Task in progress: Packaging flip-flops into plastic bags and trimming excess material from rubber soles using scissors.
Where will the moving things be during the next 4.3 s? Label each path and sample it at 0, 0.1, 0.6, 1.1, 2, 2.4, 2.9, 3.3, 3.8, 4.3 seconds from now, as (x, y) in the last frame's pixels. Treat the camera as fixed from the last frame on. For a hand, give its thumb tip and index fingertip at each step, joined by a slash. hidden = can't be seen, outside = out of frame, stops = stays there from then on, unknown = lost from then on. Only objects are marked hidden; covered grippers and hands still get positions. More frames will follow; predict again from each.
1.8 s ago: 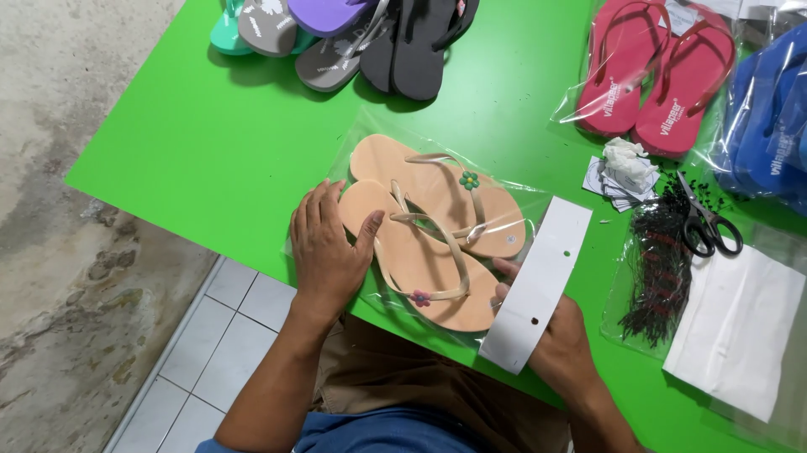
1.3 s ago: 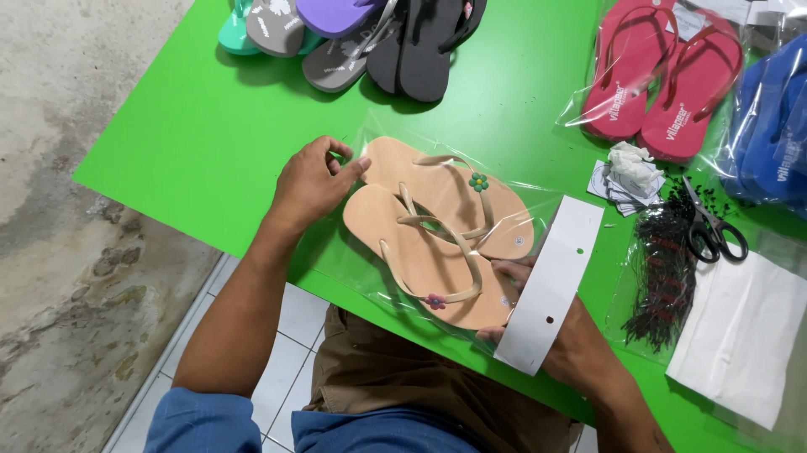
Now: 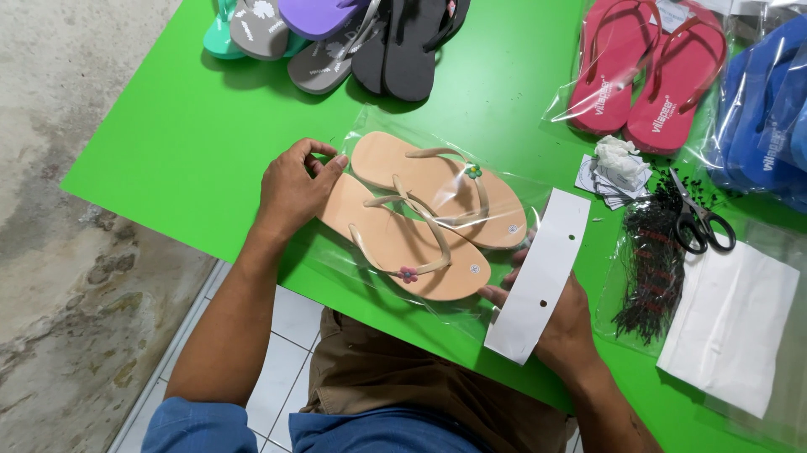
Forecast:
clear plastic bag with white header: (432, 232) (432, 231) (433, 236) (431, 234) (428, 222) (420, 222) (411, 210) stops
peach flip-flop with green flower: (440, 187) (435, 186) (423, 189) (421, 190) (423, 163) stops
peach flip-flop with pink flower: (401, 240) (400, 240) (405, 254) (407, 254) (413, 221) stops
left hand: (341, 160)/(334, 156) (340, 159)/(333, 156) (357, 176)/(350, 150) (360, 187)/(352, 152) (334, 146)/(304, 154) (328, 152)/(319, 162) (356, 174)/(346, 176) (516, 315)/(506, 312) (641, 390)/(605, 386) (665, 401)/(637, 397)
right hand: (479, 292)/(515, 261) (480, 283)/(511, 262) (481, 295)/(518, 228) (466, 287)/(502, 210) (569, 197)/(573, 223) (549, 218)/(549, 246) (557, 221)/(545, 241) (535, 226)/(550, 250) (638, 198)/(631, 209) (672, 170)/(681, 162)

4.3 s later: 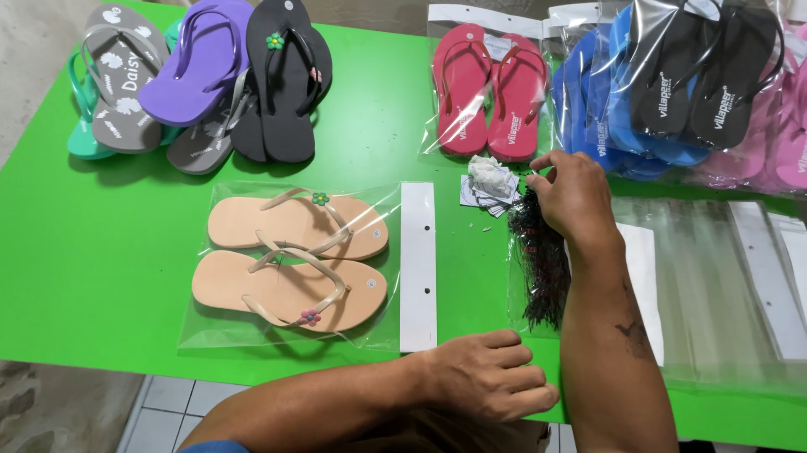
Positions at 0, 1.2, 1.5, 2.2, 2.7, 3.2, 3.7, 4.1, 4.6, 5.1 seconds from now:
small paper label with round logo: hidden hidden (507, 181) (522, 161) (503, 197) (492, 186) (485, 194) (490, 219) (414, 256) (383, 254)
left hand: (552, 389)/(536, 391) (549, 364)/(529, 358) (547, 366)/(530, 359) (486, 185)/(466, 155) (486, 195)/(475, 198) (479, 175)/(464, 184) (473, 183)/(459, 191) (374, 218)/(362, 221) (323, 333)/(312, 327) (318, 326)/(312, 325)
right hand: (528, 178)/(534, 169) (518, 173)/(523, 182) (530, 170)/(533, 173) (552, 152)/(556, 132) (498, 182)/(508, 186) (514, 158)/(505, 168) (496, 183)/(505, 190) (498, 218)/(503, 226) (430, 252)/(432, 268) (381, 250)/(397, 256)

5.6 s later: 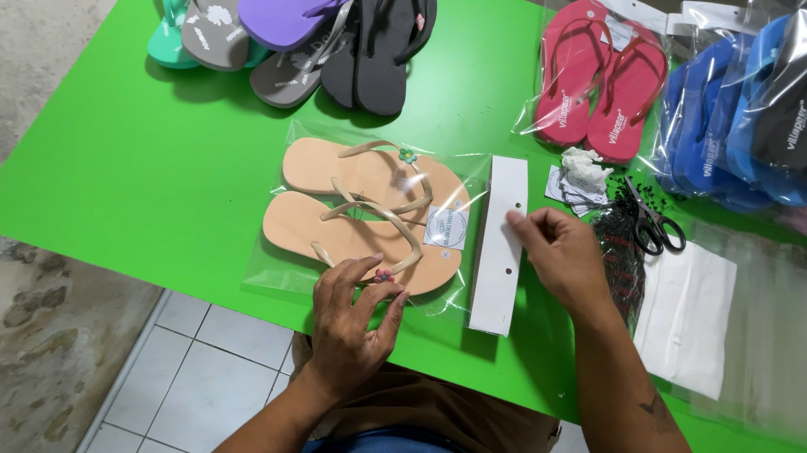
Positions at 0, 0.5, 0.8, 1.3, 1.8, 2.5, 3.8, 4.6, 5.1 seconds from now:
clear plastic bag with white header: (386, 226) (386, 226) (397, 226) (402, 238) (461, 274) (473, 265) (462, 266) (461, 271) (451, 267)
peach flip-flop with green flower: (376, 177) (376, 177) (376, 177) (383, 202) (413, 279) (425, 281) (416, 278) stops
peach flip-flop with pink flower: (361, 243) (361, 243) (361, 243) (380, 272) (484, 306) (503, 296) (494, 290) stops
small paper label with round logo: (445, 226) (445, 226) (445, 226) (444, 225) (475, 224) (484, 218) (464, 208) stops
left hand: (400, 292)/(397, 291) (415, 276)/(404, 260) (477, 161)/(462, 88) (471, 149)/(467, 147) (437, 156)/(424, 161) (448, 153)/(444, 166) (438, 152)/(427, 158) (528, 152)/(511, 124) (558, 159)/(541, 166)
right hand: (512, 217)/(517, 241) (514, 224)/(538, 198) (513, 228)/(517, 209) (537, 216)/(522, 216) (562, 194)/(562, 190) (578, 188)/(566, 204) (559, 191)/(548, 189) (559, 403)/(535, 406) (539, 401)/(530, 419)

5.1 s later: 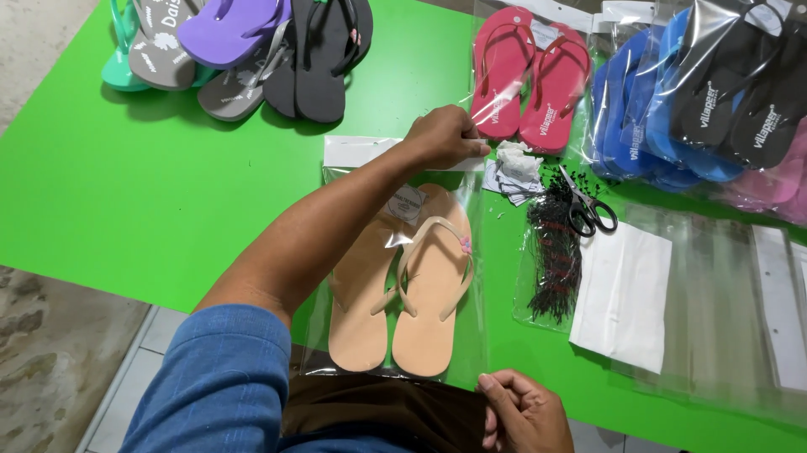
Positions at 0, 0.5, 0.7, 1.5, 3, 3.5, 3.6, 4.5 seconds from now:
clear plastic bag with white header: (401, 260) (400, 259) (400, 257) (391, 256) (397, 254) (398, 242) (391, 232) (393, 237)
peach flip-flop with green flower: (363, 279) (363, 279) (363, 279) (363, 279) (362, 273) (362, 262) (360, 253) (361, 259)
peach flip-flop with pink flower: (432, 279) (432, 279) (432, 279) (432, 279) (430, 284) (431, 263) (428, 251) (434, 254)
small paper label with round logo: (405, 205) (405, 205) (405, 205) (405, 205) (407, 208) (402, 192) (393, 184) (394, 184)
left hand: (490, 150)/(475, 157) (335, 109)/(329, 122) (324, 138)/(322, 161) (330, 134)/(329, 157) (364, 155)/(367, 168) (349, 140)/(355, 154) (339, 136)/(346, 150) (349, 348)/(333, 262)
right hand: (481, 380)/(474, 399) (412, 421)/(398, 432) (335, 390)/(314, 387) (302, 452)/outside (472, 167)/(471, 176) (509, 169)/(466, 189) (513, 175)/(462, 202) (448, 325)/(448, 273)

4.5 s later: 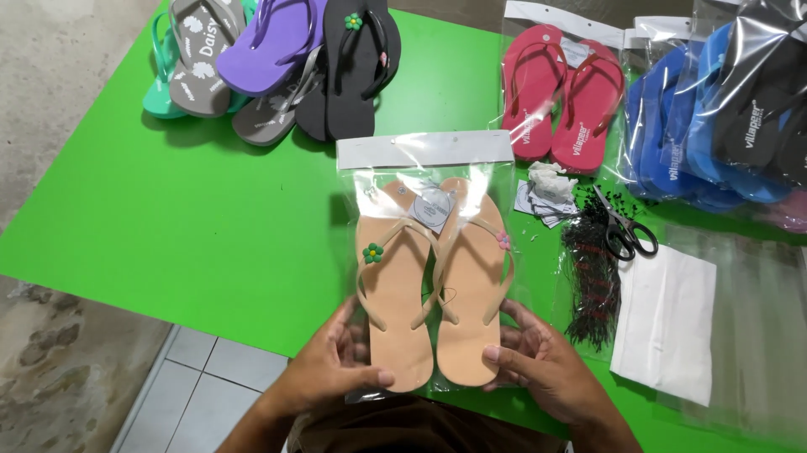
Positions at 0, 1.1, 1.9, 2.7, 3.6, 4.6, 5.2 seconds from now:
clear plastic bag with white header: (430, 262) (580, 76) stops
peach flip-flop with green flower: (396, 283) (546, 84) stops
peach flip-flop with pink flower: (472, 279) (609, 98) stops
small paper label with round logo: (431, 209) (594, 43) stops
left hand: (389, 377)/(368, 286) (537, 128)/(509, 83) (507, 221)/(483, 169) (468, 245)/(484, 212) (469, 248)/(490, 230) (471, 243)/(492, 226) (266, 87)/(236, 82)
right hand: (487, 354)/(484, 297) (634, 153)/(668, 134) (475, 212)/(477, 202) (465, 242)/(457, 249) (468, 242)/(462, 248) stops

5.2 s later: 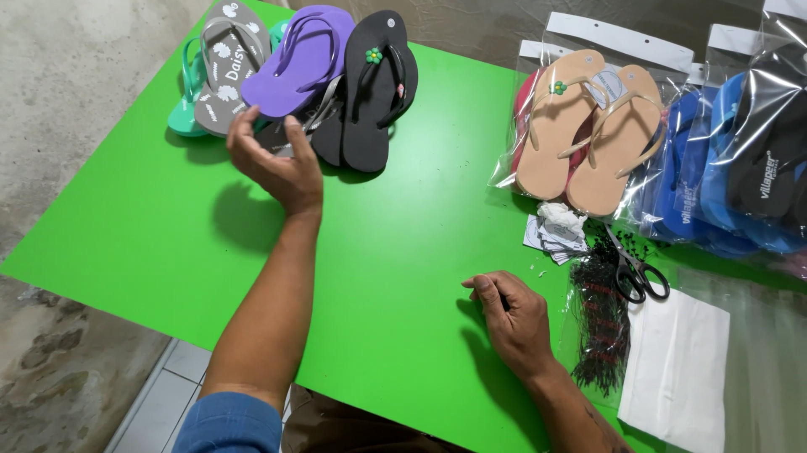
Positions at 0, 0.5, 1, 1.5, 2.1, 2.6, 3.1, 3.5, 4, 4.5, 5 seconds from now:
purple flip-flop: (294, 63) (294, 62) (295, 65) (413, 129) (431, 186) (431, 186) (431, 186) (431, 186) (448, 186) (457, 245) (479, 249)
purple flip-flop: (340, 35) (340, 35) (340, 35) (340, 35) (340, 35) (307, 45) (347, 88) (380, 187) (366, 186) (377, 201) (379, 199)
left hand: (285, 119)/(256, 113) (276, 101)/(248, 107) (273, 108)/(266, 114) (387, 177)/(383, 167) (264, 88)/(244, 87) (275, 65)/(250, 49) (295, 148)/(293, 132) (330, 221)/(305, 195) (435, 160)/(432, 125) (464, 207)/(435, 206) (477, 221)/(459, 235)
right hand: (479, 281)/(466, 288) (477, 283)/(466, 288) (472, 285)/(464, 290) (472, 287)/(464, 290) (475, 284)/(467, 290) (474, 282)/(466, 287) (473, 281)/(467, 293) (473, 281)/(468, 296) (475, 284)/(472, 296) (476, 282)/(475, 298) (491, 279)/(529, 248)

